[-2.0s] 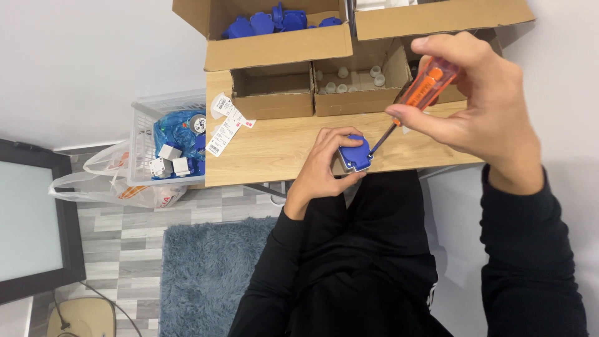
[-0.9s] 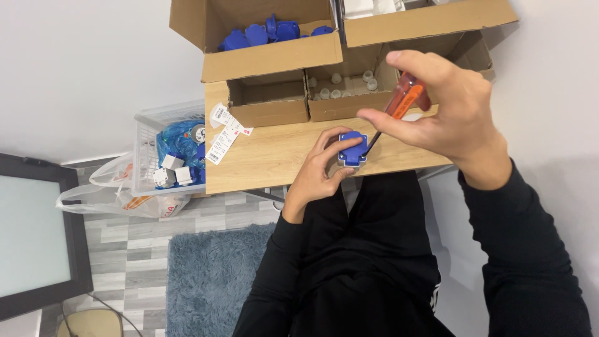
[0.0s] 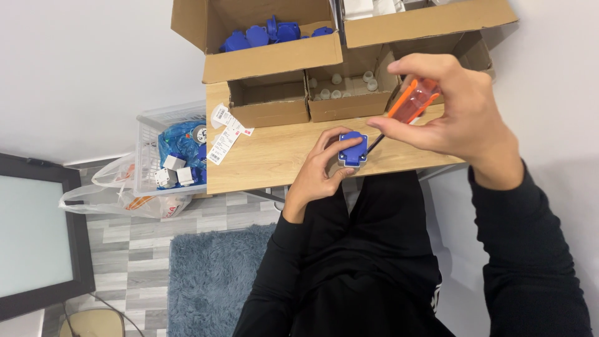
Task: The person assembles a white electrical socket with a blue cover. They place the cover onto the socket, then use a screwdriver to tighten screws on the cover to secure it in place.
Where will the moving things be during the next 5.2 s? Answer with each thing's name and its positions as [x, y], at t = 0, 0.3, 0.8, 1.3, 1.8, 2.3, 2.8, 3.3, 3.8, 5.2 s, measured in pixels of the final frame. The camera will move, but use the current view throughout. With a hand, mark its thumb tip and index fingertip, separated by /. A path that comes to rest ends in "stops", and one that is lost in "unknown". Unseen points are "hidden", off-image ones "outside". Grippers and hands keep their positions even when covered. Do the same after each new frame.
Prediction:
orange-handled screwdriver: [403, 109] [401, 114] [398, 112] [399, 105] [395, 107] [397, 108] [396, 110] [385, 112] [382, 118] outside
left hand: [355, 166]/[360, 140] [354, 166]/[359, 140] [355, 166]/[360, 141] [355, 167]/[360, 140] [356, 167]/[360, 140] [354, 167]/[360, 140] [355, 168]/[360, 141] [357, 170]/[360, 142] [355, 171]/[360, 143] [373, 172]/[345, 131]
right hand: [369, 123]/[399, 68] [369, 118]/[395, 74] [383, 125]/[390, 71] [386, 117]/[390, 57] [378, 117]/[392, 65] [391, 120]/[385, 64] [371, 119]/[386, 74] [347, 118]/[379, 77] [377, 134]/[375, 81] outside

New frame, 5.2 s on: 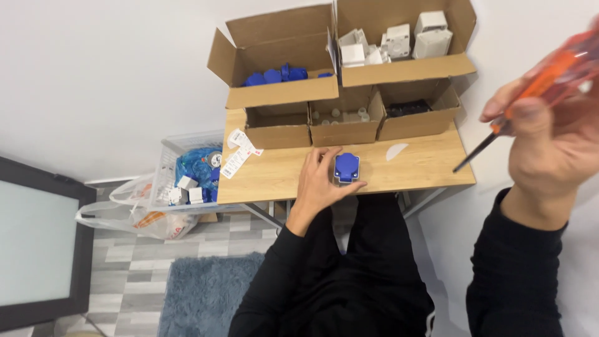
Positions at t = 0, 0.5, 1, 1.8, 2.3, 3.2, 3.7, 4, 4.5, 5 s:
white socket with blue cover: [346, 169] [351, 120] [350, 30] [328, 31] [339, 41] [340, 32] [352, 33] [337, 34] [342, 31] [338, 36]
orange-handled screwdriver: [538, 91] [513, 90] [496, 89] [429, 28] [399, 41] [403, 29] [410, 39] [392, 47] [392, 43] [397, 48]
left hand: [364, 185]/[341, 149] [363, 141]/[349, 94] [354, 71]/[320, 4] [341, 55]/outside [335, 60]/[326, 10] [332, 70]/[326, 1] [343, 70]/outside [335, 61]/outside [339, 63]/[325, 5] [334, 69]/outside

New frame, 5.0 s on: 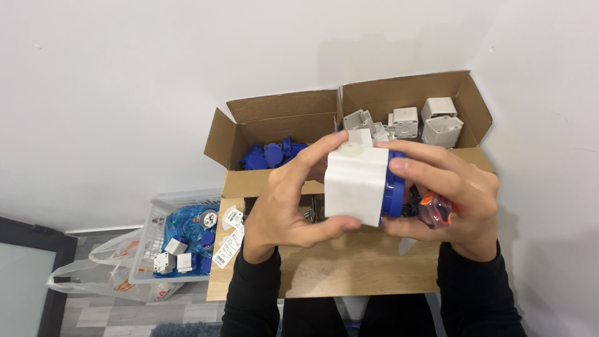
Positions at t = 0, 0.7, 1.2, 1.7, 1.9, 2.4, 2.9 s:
white socket with blue cover: [363, 184] [372, 187] [370, 186] [378, 190] [373, 188] [370, 182] [363, 190]
orange-handled screwdriver: [434, 209] [436, 208] [429, 195] [435, 191] [440, 202] [428, 197] [433, 213]
left hand: [359, 223]/[340, 137] [363, 221]/[342, 151] [357, 230]/[348, 166] [353, 209]/[355, 170] [360, 240]/[349, 152] [348, 204]/[352, 185] [348, 202]/[349, 182]
right hand: [375, 213]/[397, 164] [384, 213]/[395, 167] [381, 242]/[394, 142] [379, 226]/[401, 151] [369, 226]/[396, 159] [369, 213]/[397, 144] [375, 215]/[394, 168]

